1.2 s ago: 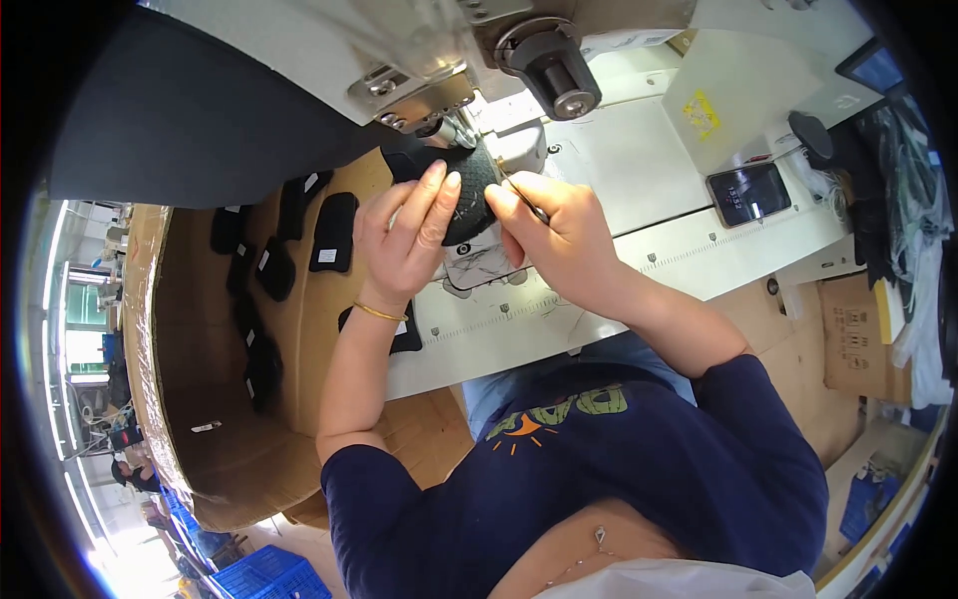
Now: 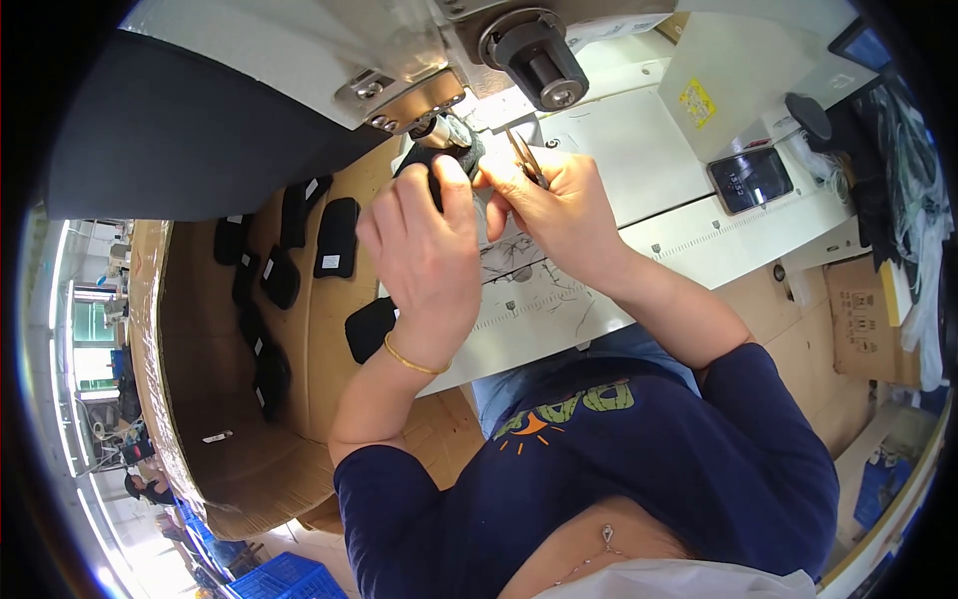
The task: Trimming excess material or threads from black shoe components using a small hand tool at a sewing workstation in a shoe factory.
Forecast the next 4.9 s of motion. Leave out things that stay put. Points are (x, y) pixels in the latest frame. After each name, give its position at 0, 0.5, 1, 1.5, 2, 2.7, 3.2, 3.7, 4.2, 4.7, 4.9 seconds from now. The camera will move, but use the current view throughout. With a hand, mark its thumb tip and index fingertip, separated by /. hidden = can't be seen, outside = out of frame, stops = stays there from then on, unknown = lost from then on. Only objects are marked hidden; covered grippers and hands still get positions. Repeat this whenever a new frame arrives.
metal thread snips: (528, 160) (539, 153) (540, 154) (540, 234) (507, 240) (526, 224) (528, 222) (647, 81) (550, 229) (533, 176) (529, 170)
black padded shoe tongue: (445, 168) (448, 179) (439, 170) (442, 170) (492, 284) (497, 262) (498, 264) (569, 89) hidden hidden hidden
black padded shoe tongue: (337, 238) (337, 238) (337, 238) (337, 238) (337, 238) (337, 238) (337, 238) (333, 223) (458, 225) (452, 207) (451, 201)
left hand: (453, 196)/(447, 162) (478, 214)/(474, 191) (495, 190)/(482, 166) (435, 194)/(423, 158) (465, 247)/(480, 222) (456, 258)/(466, 232) (460, 262)/(474, 238) (342, 246)/(323, 228) (455, 209)/(452, 172) (429, 138)/(445, 128) (412, 129)/(424, 120)
right hand: (490, 167)/(481, 193) (499, 161)/(508, 210) (504, 159)/(506, 202) (527, 210)/(516, 225) (508, 254)/(526, 229) (526, 223)/(522, 242) (528, 220)/(523, 238) (613, 101)/(633, 117) (514, 258)/(535, 240) (491, 191)/(512, 211) (485, 177)/(505, 204)

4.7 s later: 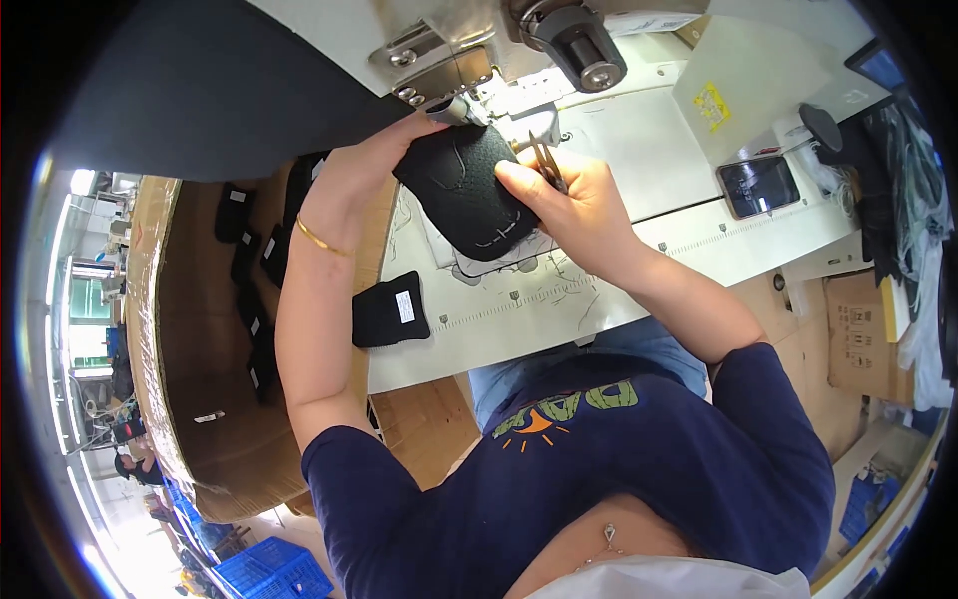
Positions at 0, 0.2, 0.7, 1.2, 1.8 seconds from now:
metal thread snips: (548, 166) (545, 159) (557, 198) (547, 160) (547, 151)
black padded shoe tongue: (469, 189) (466, 184) (463, 170) (464, 156) (431, 154)
left hand: (444, 123)/(460, 114) (427, 113)/(439, 106) (481, 224)/(474, 185) (441, 183)/(469, 151) (462, 184)/(471, 158)
right hand: (505, 177)/(524, 199) (500, 163)/(518, 192) (512, 196)/(525, 235) (504, 167)/(514, 210) (503, 152)/(502, 194)

